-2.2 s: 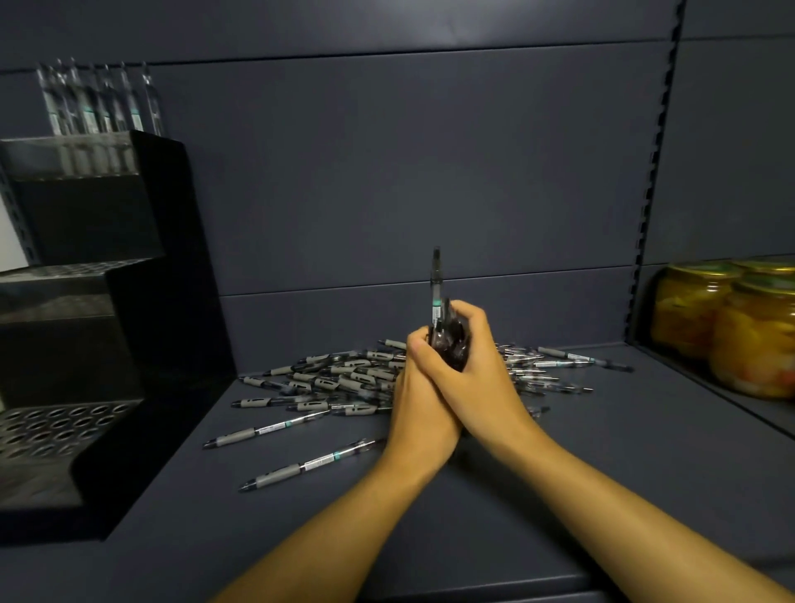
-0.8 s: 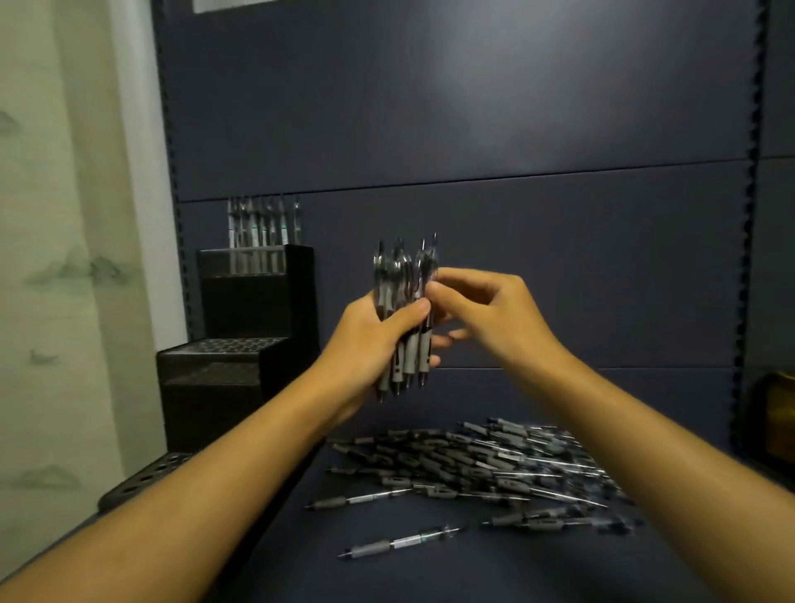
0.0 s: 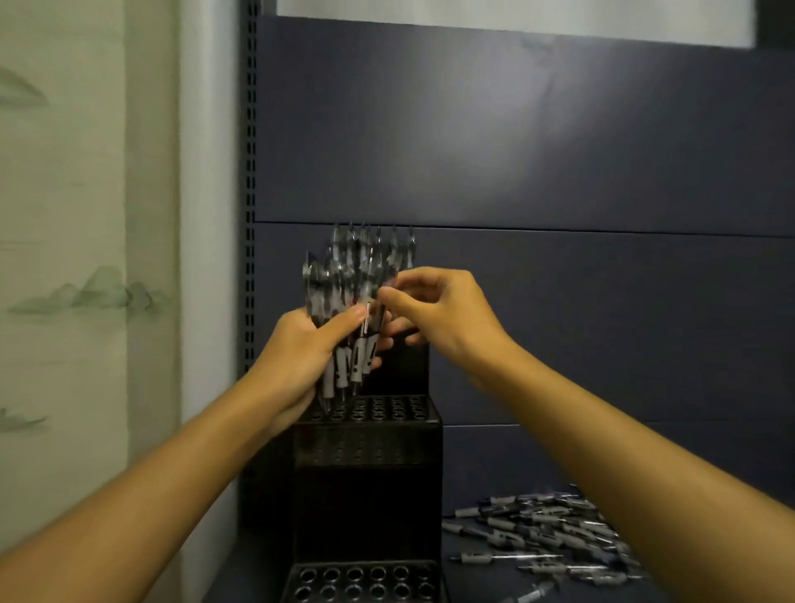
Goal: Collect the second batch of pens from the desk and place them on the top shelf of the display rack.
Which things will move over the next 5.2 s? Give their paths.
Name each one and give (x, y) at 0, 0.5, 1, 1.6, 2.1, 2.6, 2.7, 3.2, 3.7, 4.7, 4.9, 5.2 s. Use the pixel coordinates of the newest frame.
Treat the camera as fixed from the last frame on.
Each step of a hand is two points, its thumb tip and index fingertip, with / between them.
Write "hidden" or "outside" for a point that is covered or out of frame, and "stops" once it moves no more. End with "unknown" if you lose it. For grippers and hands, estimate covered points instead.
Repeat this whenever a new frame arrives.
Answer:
bunch of grey pens: (340, 329) (279, 324) (299, 312) (295, 327) (295, 323) (299, 318) (291, 318) (265, 325) (273, 329) (297, 314) (284, 319) (266, 322)
grey click pen: (370, 317) (369, 206) (392, 216) (366, 243) (337, 240) stops
grey click pen: hidden hidden hidden hidden hidden (328, 298) (333, 297) (409, 208) (393, 249) (389, 267) stops
grey click pen: hidden hidden hidden hidden hidden hidden hidden hidden hidden (311, 303) (335, 266) (397, 219)
left hand: (363, 303)/(379, 301) (301, 299)/(310, 286) (321, 288)/(331, 277) (318, 303)/(329, 290) (313, 297)/(328, 292) (321, 289)/(335, 286) (318, 291)/(330, 288) (291, 300)/(298, 287) (300, 303)/(312, 299) (325, 286)/(341, 287) (313, 294)/(329, 283) (295, 294)/(311, 287)
right hand: (382, 288)/(382, 288) (389, 194)/(393, 189) (386, 205)/(390, 199) (372, 229)/(381, 231) (352, 242)/(365, 252) (325, 267)/(325, 278) (332, 262)/(334, 273) (406, 189)/(410, 194) (384, 229)/(394, 233) (318, 264)/(315, 274) (348, 227)/(344, 234) (408, 186)/(406, 196)

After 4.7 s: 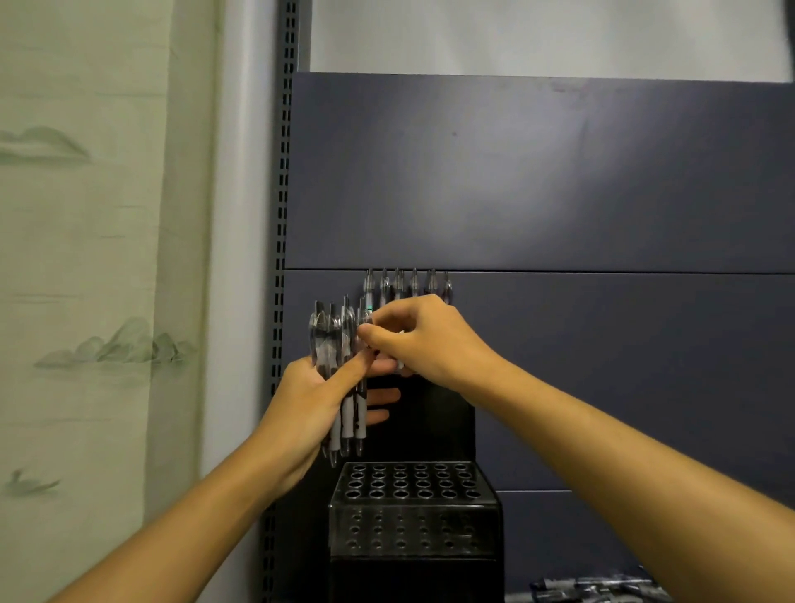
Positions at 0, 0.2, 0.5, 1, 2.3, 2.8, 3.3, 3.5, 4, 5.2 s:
bunch of grey pens: (339, 379) (323, 384) (303, 387) (312, 383) (337, 384) (325, 391) (277, 408) (249, 414) (251, 420) (307, 391)
grey click pen: (361, 373) (384, 328) (445, 272) (460, 274) (441, 313) stops
grey click pen: hidden hidden hidden hidden hidden (352, 363) (374, 257) (391, 254) (358, 279) (339, 307)
left hand: (371, 349)/(385, 347) (356, 355)/(371, 342) (336, 356)/(351, 346) (347, 353)/(361, 345) (375, 355)/(388, 342) (366, 359)/(383, 348) (320, 375)/(337, 362) (293, 382)/(310, 372) (295, 386)/(311, 378) (350, 357)/(363, 353)
right hand: (362, 323)/(356, 333) (393, 281)/(387, 289) (453, 236)/(450, 246) (462, 242)/(463, 242) (352, 329)/(351, 335) (350, 322)/(347, 330) (395, 229)/(395, 229) (410, 229)/(412, 230) (378, 258)/(382, 251) (331, 320)/(337, 319)

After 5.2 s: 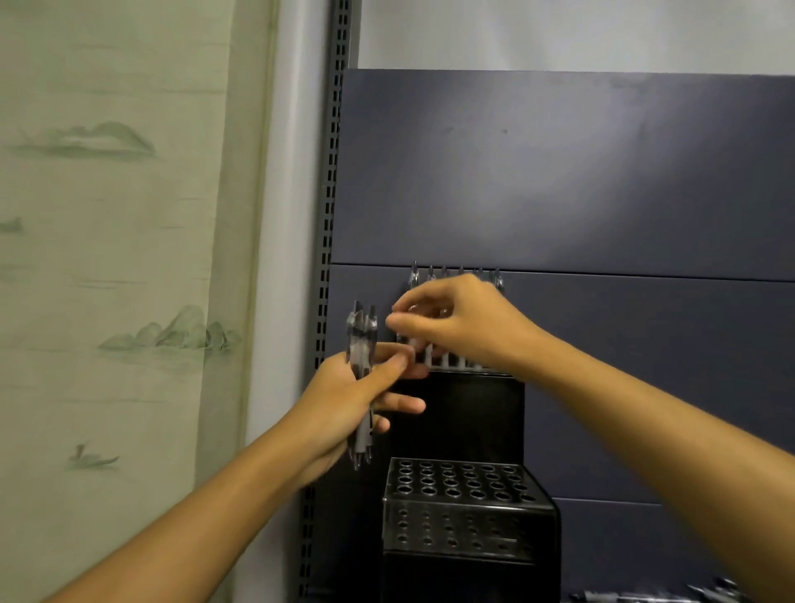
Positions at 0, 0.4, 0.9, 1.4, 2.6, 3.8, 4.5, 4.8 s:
bunch of grey pens: (361, 383) (399, 377) (363, 395) (344, 401) (389, 375) hidden hidden hidden
grey click pen: hidden (412, 346) (450, 261) (443, 280) (434, 311) stops
grey click pen: hidden hidden hidden hidden (402, 375) (455, 277) (452, 304) (448, 311)
grey click pen: hidden hidden hidden hidden hidden (352, 398) (366, 396) (369, 396)
left hand: (405, 351)/(416, 348) (449, 350)/(456, 361) (394, 359)/(419, 355) (373, 364)/(399, 363) (421, 339)/(448, 332) (386, 352)/(416, 363) (403, 356)/(428, 362) (406, 357)/(431, 363)
right hand: (387, 314)/(390, 313) (411, 320)/(406, 331) (460, 226)/(457, 232) (445, 253)/(448, 248) (402, 317)/(388, 328) (451, 243)/(456, 243) (444, 270)/(454, 286) (437, 276)/(457, 288)

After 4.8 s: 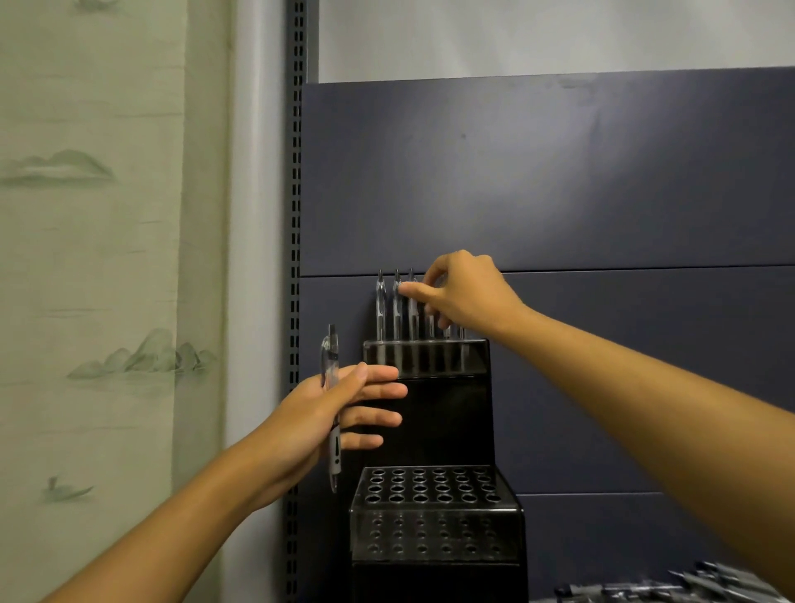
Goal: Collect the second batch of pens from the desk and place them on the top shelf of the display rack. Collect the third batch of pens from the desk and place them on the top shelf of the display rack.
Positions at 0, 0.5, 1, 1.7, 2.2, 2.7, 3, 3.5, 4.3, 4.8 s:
grey click pen: (333, 408) (384, 336) (452, 262) (430, 303) (430, 317) (419, 314) (419, 314) hidden hidden hidden
left hand: (366, 367)/(395, 370) (419, 355)/(437, 357) (370, 381)/(389, 374) (368, 393)/(388, 388) (369, 393)/(389, 387) (482, 394)/(497, 370) (657, 461)/(647, 427) outside outside outside
right hand: (400, 283)/(422, 294) (380, 307)/(383, 310) (453, 237)/(456, 234) (419, 282)/(431, 287) (417, 292)/(434, 304) (498, 348)/(499, 329) (662, 452)/(648, 424) outside outside outside

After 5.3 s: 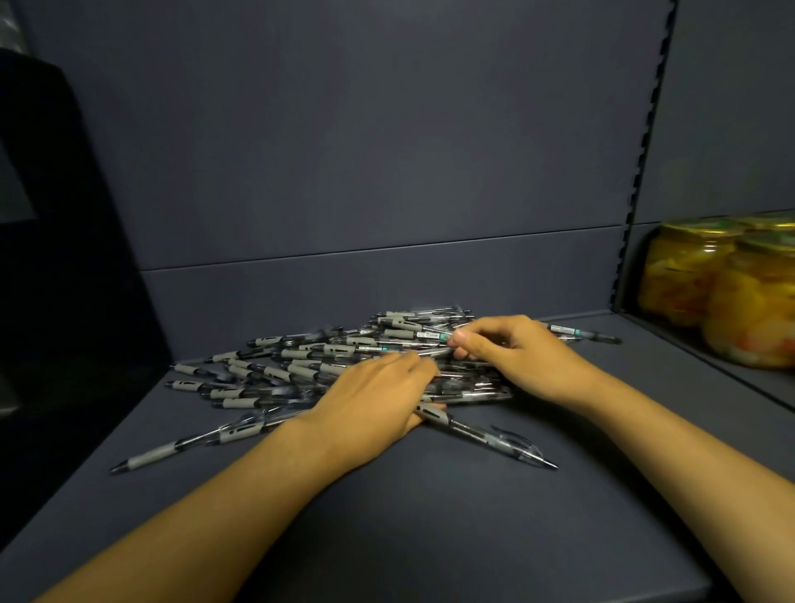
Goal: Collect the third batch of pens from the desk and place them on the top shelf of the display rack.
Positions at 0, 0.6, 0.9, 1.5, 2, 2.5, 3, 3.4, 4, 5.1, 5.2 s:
bunch of grey pens: hidden (446, 380) (453, 377) (443, 356) (434, 290) (434, 309) (432, 318) (414, 318) (78, 130) outside outside
grey click pen: hidden hidden hidden hidden hidden hidden hidden hidden (95, 109) outside outside
left hand: (438, 401)/(441, 365) (436, 392)/(438, 357) (434, 389)/(439, 361) (427, 364)/(426, 347) (439, 299)/(451, 284) (442, 329)/(461, 319) (457, 368)/(446, 323) (439, 306)/(433, 280) (96, 91)/(142, 76) outside outside
right hand: (454, 333)/(444, 350) (444, 406)/(437, 373) (434, 406)/(442, 373) (455, 365)/(453, 325) (399, 302)/(416, 234) (394, 309)/(422, 244) (400, 324)/(429, 255) (396, 296)/(411, 235) (84, 35)/(77, 50) outside outside

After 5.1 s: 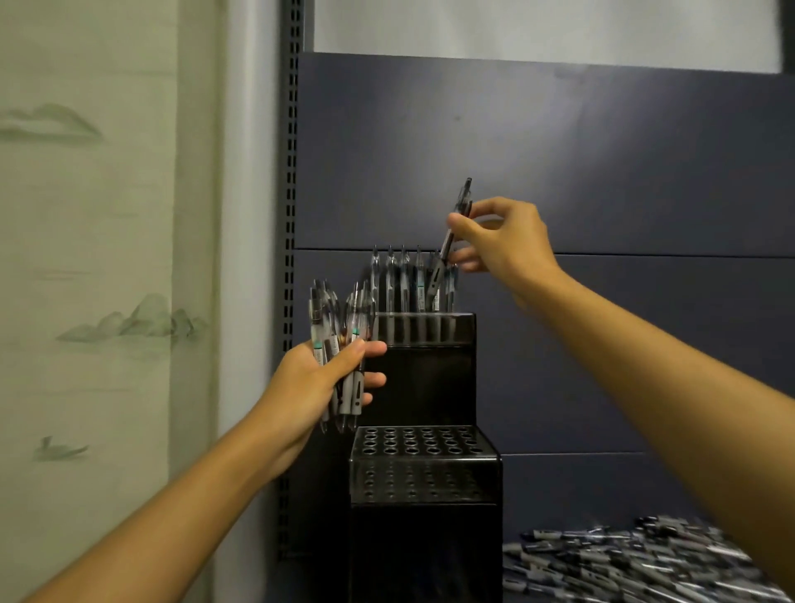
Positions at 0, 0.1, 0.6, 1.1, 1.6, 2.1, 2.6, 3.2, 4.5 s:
bunch of grey pens: (343, 356) (340, 358) (341, 362) (340, 359) (364, 343) (362, 346) (352, 348) (345, 350) (292, 362)
grey click pen: (450, 239) (448, 237) (445, 262) (436, 293) (437, 293) (437, 293) (438, 293) (438, 293) hidden
grey click pen: hidden hidden hidden hidden (389, 339) (443, 247) (460, 269) (454, 298) hidden
grey click pen: hidden hidden hidden hidden hidden hidden hidden (363, 347) (373, 280)
left hand: (360, 339)/(371, 332) (358, 341)/(369, 334) (360, 346)/(373, 341) (358, 341)/(369, 330) (383, 323)/(397, 317) (386, 326)/(397, 323) (376, 327)/(389, 321) (367, 329)/(376, 322) (322, 342)/(337, 334)
right hand: (450, 215)/(459, 216) (447, 212)/(458, 212) (439, 242)/(451, 239) (426, 274)/(440, 277) (393, 298)/(394, 302) (440, 223)/(442, 226) (454, 250)/(458, 248) (436, 270)/(453, 280) (371, 256)/(376, 250)

